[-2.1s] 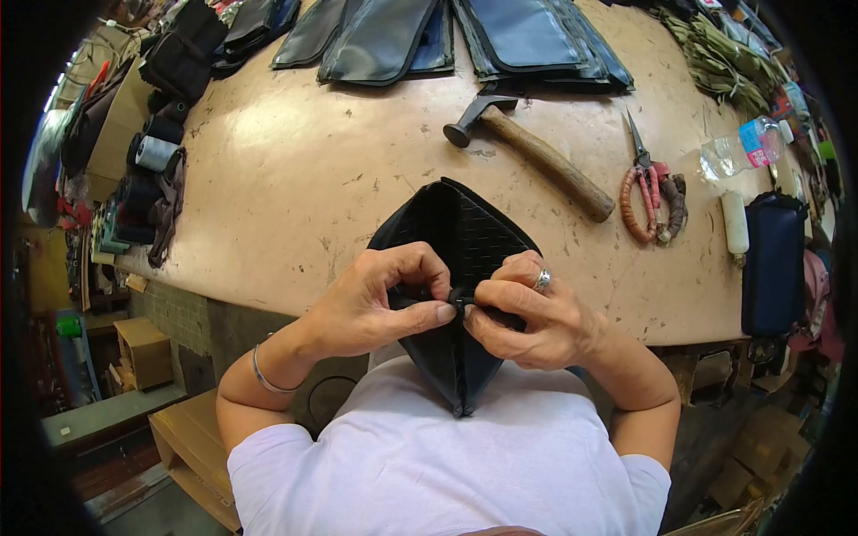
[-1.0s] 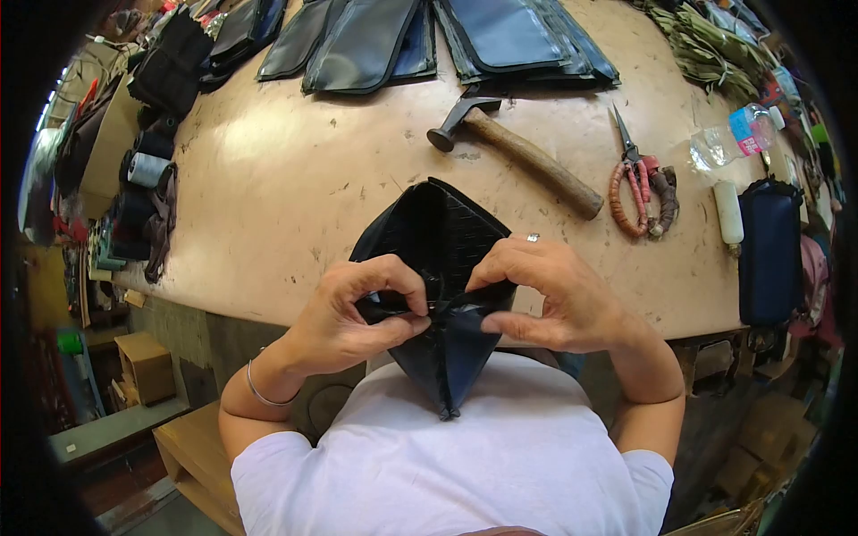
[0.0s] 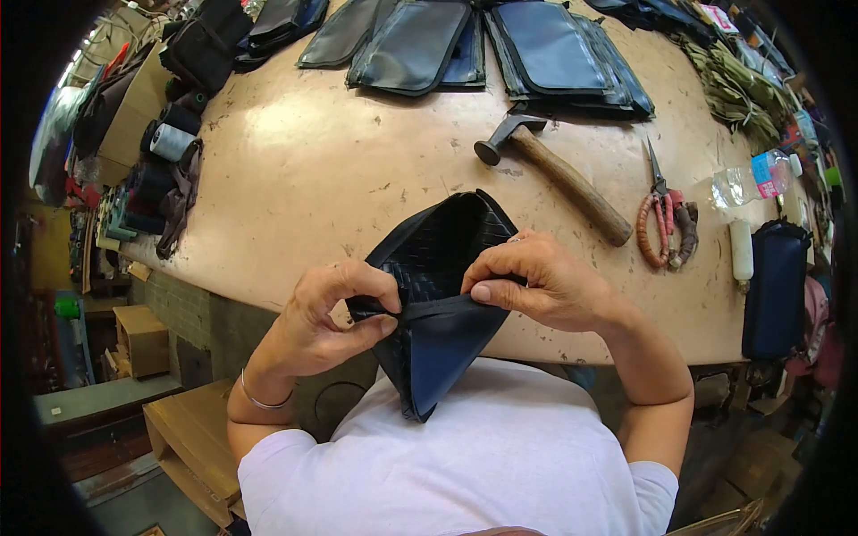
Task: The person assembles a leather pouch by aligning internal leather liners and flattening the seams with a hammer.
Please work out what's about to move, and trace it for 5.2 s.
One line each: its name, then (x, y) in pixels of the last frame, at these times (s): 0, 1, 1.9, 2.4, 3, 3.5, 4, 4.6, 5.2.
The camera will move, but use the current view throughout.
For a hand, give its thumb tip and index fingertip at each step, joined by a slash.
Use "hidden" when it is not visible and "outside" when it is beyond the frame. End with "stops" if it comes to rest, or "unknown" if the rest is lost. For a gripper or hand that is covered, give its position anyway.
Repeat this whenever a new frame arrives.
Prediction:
black and navy leather zip pouch: (437, 300) (443, 303) (447, 304) (446, 301) (445, 302) (442, 301) (451, 303) (460, 300) (493, 307)
left hand: (391, 323)/(391, 305) (387, 330)/(422, 321) (390, 335)/(416, 331) (395, 336)/(427, 330) (398, 336)/(428, 333) (403, 333)/(430, 333) (392, 337)/(416, 336) (434, 332)/(432, 303) (474, 331)/(481, 317)
right hand: (471, 295)/(472, 291) (476, 301)/(471, 292) (481, 312)/(480, 299) (479, 311)/(481, 300) (467, 315)/(469, 307) (457, 313)/(457, 300) (510, 311)/(504, 299) (482, 325)/(481, 305) (515, 329)/(513, 306)

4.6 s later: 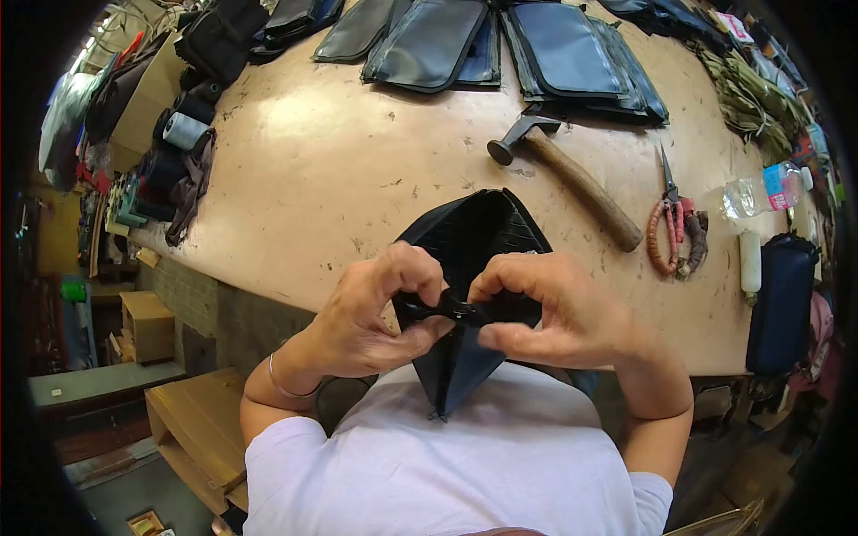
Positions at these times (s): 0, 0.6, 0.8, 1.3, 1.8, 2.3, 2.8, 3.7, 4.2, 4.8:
black and navy leather zip pouch: (466, 297) (499, 306) (509, 308) (515, 299) (515, 297) (500, 324) (507, 317) (504, 311) (498, 307) (496, 305)
left hand: (439, 329)/(438, 299) (479, 330)/(487, 316) (480, 324)/(503, 316) (487, 339)/(518, 340) (508, 324)/(524, 316) (498, 307)/(511, 276) (509, 299)/(525, 290) (509, 299)/(523, 296) (495, 275)/(507, 253) (468, 274)/(483, 273)
right hand: (488, 323)/(487, 304) (520, 330)/(520, 306) (537, 334)/(531, 308) (545, 321)/(537, 316) (552, 321)/(552, 311) (554, 300)/(547, 299) (555, 295)/(550, 298) (545, 296)/(542, 293) (545, 278)/(544, 279) (543, 276)/(544, 273)

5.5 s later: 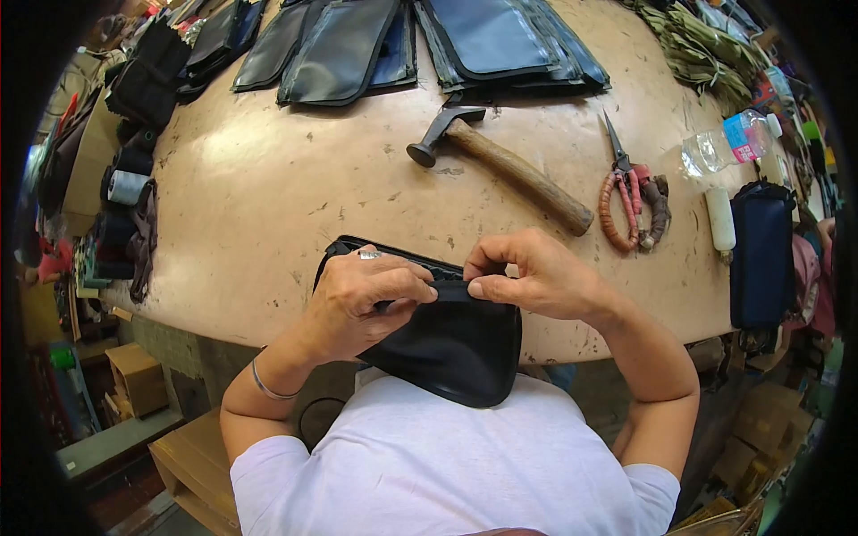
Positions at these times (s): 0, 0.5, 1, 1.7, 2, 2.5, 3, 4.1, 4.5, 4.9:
black and navy leather zip pouch: (432, 326) (433, 326) (432, 307) (451, 316) (453, 316) (450, 316) (444, 314) (437, 315) stops
left hand: (408, 301)/(423, 298) (411, 303)/(429, 299) (408, 289)/(423, 261) (409, 289)/(429, 282) (412, 290)/(430, 283) (416, 288)/(433, 283) (413, 288)/(427, 284) (396, 290)/(399, 282) stops
right hand: (473, 291)/(474, 286) (468, 291)/(472, 287) (473, 270)/(474, 260) (492, 277)/(494, 268) (489, 277)/(492, 271) (477, 277)/(479, 271) (462, 277)/(467, 272) (447, 277)/(454, 274) (435, 279)/(441, 274) (425, 284)/(432, 279)

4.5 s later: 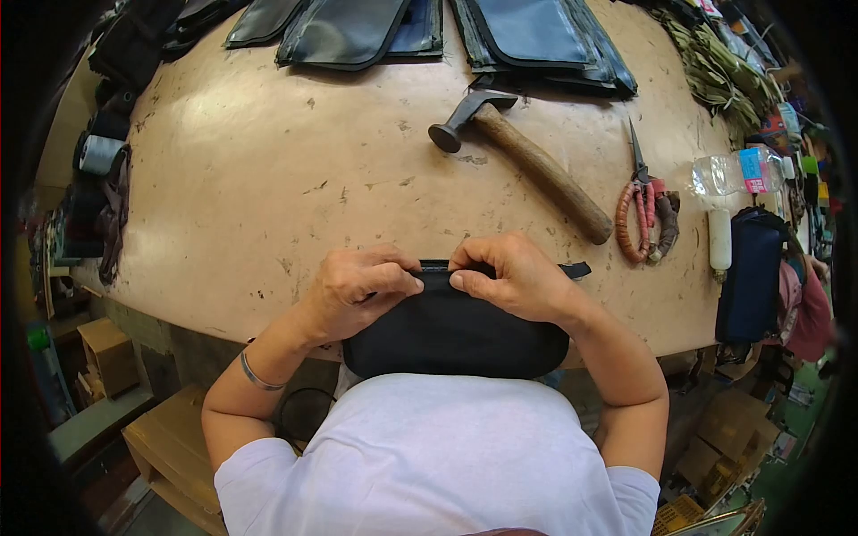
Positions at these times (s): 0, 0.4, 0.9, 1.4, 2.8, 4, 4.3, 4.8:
black and navy leather zip pouch: (456, 322) (454, 324) (453, 327) (447, 325) (456, 333) (404, 200) (334, 202) (322, 211)
wooden-handled hammer: (530, 161) (530, 161) (530, 161) (530, 161) (530, 161) (520, 144) (517, 140) (493, 196)
left hand: (407, 290)/(412, 286) (413, 294)/(413, 288) (407, 298)/(402, 282) (386, 295)/(394, 270) (420, 304)/(410, 291) (294, 223)/(344, 194) (347, 215)/(376, 178) (336, 215)/(380, 169)
right hand: (454, 280)/(458, 275) (443, 285)/(447, 279) (444, 281)/(449, 278) (445, 288)/(447, 285) (436, 295)/(438, 286) (513, 217)/(503, 205) (524, 163)/(529, 133) (502, 223)/(463, 181)

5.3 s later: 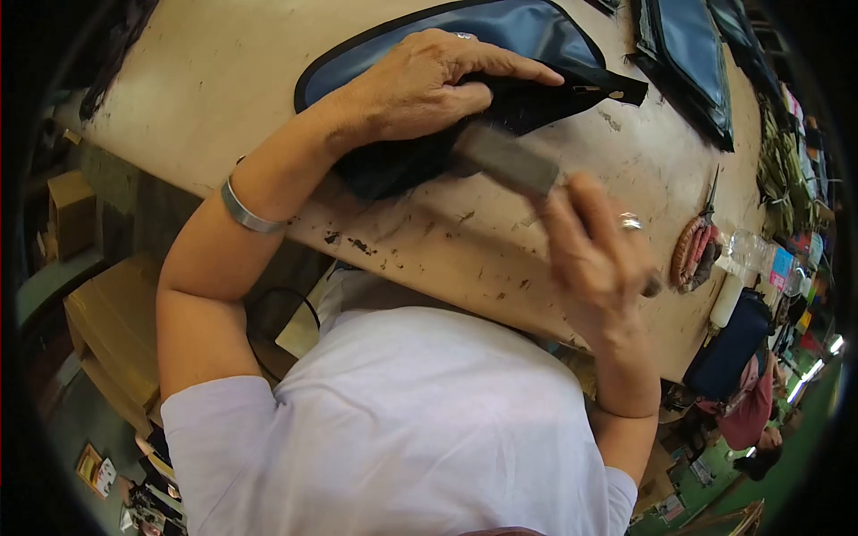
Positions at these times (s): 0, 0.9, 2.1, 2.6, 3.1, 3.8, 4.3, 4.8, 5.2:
black and navy leather zip pouch: (442, 91) (452, 86) (601, 185) (625, 176) (628, 9) (516, 101) (546, 126) (553, 113) (562, 115)
wooden-handled hammer: (563, 208) (647, 174) (664, 237) (666, 238) (672, 251) (617, 215) (664, 214) (679, 218) (672, 230)
left hand: (466, 97)/(541, 81) (468, 87)/(543, 75) (588, 180)/(655, 135) (602, 154)/(661, 107) (585, 89)/(665, 57) (488, 363)/(539, 335) (520, 107)/(616, 106) (572, 121)/(639, 113) (571, 142)/(631, 119)
right hand: (555, 207)/(528, 167) (635, 180)/(629, 139) (610, 219)/(589, 215) (643, 222)/(669, 196) (660, 253)/(690, 219) (591, 180)/(606, 155) (651, 192)/(663, 176) (662, 199)/(677, 184) (647, 215)/(667, 186)

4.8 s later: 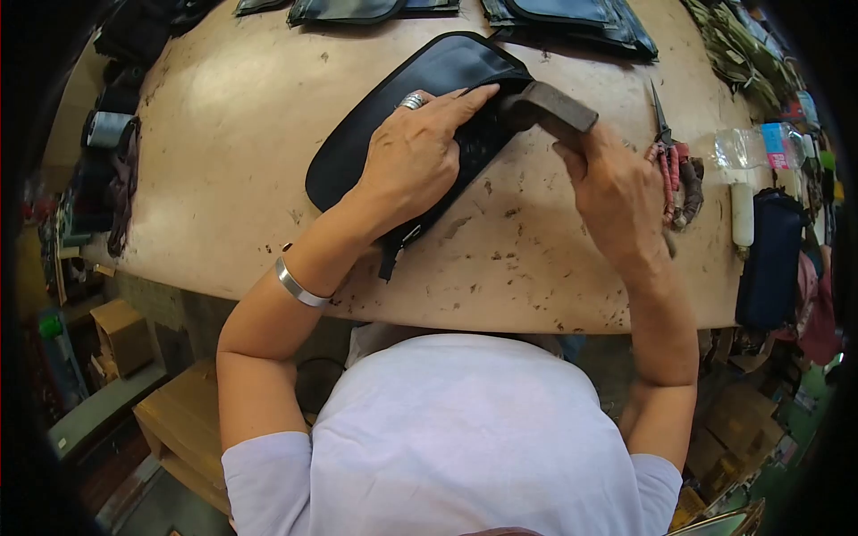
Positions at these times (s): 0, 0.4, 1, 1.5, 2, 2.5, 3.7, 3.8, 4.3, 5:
black and navy leather zip pouch: (413, 138) (420, 135) (418, 131) (420, 132) (442, 147) (465, 188) outside stops
wooden-handled hammer: (590, 157) (583, 172) (519, 246) (590, 175) (601, 192) stops
dark gray leather panel with black trim: (346, 9) (346, 9) (346, 9) (346, 9) (346, 9) (346, 9) (346, 9) (346, 9) outside outside
left hand: (434, 134)/(491, 87) (441, 151)/(487, 97) (445, 142)/(485, 89) (443, 146)/(499, 104) (362, 161)/(394, 83) (363, 208)/(385, 186) (388, 210)/(403, 204) (394, 206)/(408, 199) outside outside
right hand: (558, 149)/(567, 125) (548, 173)/(550, 134) (497, 242)/(461, 197) (564, 159)/(555, 120) (505, 184)/(508, 102) (509, 160)/(477, 114) unknown

